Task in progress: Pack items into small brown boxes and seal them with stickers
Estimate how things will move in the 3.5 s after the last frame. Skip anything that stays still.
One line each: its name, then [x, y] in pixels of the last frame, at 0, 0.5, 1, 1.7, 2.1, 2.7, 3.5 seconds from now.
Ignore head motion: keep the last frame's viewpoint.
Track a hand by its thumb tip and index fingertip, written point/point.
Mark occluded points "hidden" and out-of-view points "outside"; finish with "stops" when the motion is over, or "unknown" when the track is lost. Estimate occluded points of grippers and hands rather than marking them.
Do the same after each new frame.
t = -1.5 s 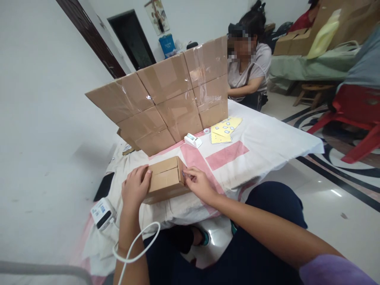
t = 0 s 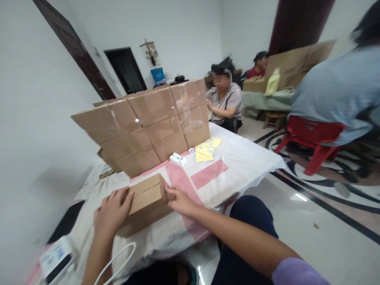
small brown cardboard box: [144, 204] [145, 204] [145, 204] [147, 207] [146, 209] [146, 209] [243, 144]
right hand: [169, 203]/[163, 188] [170, 205]/[164, 187] [170, 202]/[164, 189] [167, 179]/[162, 182] [167, 177]/[165, 186] [164, 185]/[161, 178] [250, 157]/[263, 141]

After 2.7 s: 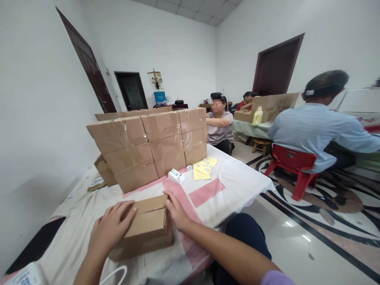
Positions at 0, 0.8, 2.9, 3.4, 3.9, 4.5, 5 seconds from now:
small brown cardboard box: [144, 226] [239, 164] hidden hidden hidden hidden hidden
small brown cardboard box: [106, 170] [106, 170] [74, 174] [41, 215] [155, 226] [157, 237] [157, 235]
colorful plastic-wrapped packet: [97, 184] [97, 184] hidden hidden hidden [156, 201] [158, 213]
right hand: [167, 199]/[162, 193] [244, 177]/[254, 163] [83, 183]/[85, 171] [47, 269]/[37, 244] [158, 252]/[148, 228] [182, 219]/[177, 208] [184, 218]/[182, 202]

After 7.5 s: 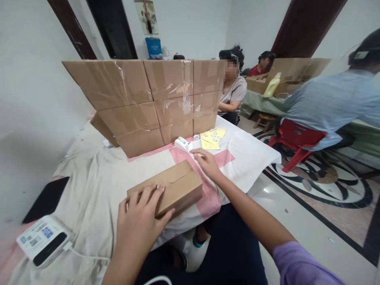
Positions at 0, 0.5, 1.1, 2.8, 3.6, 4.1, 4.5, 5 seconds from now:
piece of clear tape: hidden hidden hidden hidden hidden hidden [192, 147] [209, 159]
right hand: [194, 155]/[188, 154] [183, 143]/[185, 139] [189, 142]/[192, 142] [191, 146]/[195, 143] [192, 147]/[196, 143] [191, 149]/[195, 143] [193, 149]/[197, 144] [214, 161]/[224, 154]

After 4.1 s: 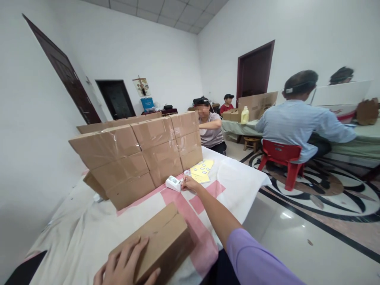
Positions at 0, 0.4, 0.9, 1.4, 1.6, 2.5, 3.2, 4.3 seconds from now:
small brown cardboard box: hidden hidden [157, 248] [153, 271] [149, 271] [148, 279] [147, 258] [144, 260]
piece of clear tape: hidden [181, 184] [187, 198] [176, 279] outside [107, 279] [133, 247] [135, 244]
right hand: [181, 186]/[184, 180] [182, 187]/[186, 180] [191, 199]/[201, 189] [183, 279]/[194, 277] outside [163, 236]/[156, 221] [150, 241]/[144, 229] [149, 244]/[143, 233]

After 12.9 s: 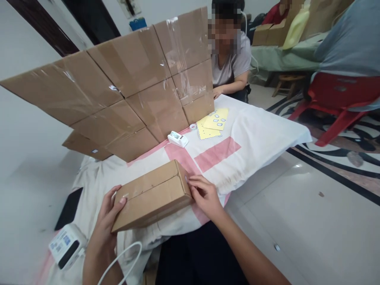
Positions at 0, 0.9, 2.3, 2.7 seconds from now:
small brown cardboard box: [152, 196] [146, 204] [258, 99] [227, 90]
small blue and white sticker: [187, 179] hidden hidden [234, 97]
left hand: [127, 195]/[121, 185] [124, 194]/[123, 184] [240, 129]/[238, 126] [233, 118]/[233, 119]
right hand: [193, 185]/[185, 185] [181, 216]/[187, 181] [250, 118]/[276, 106] [229, 116]/[229, 114]

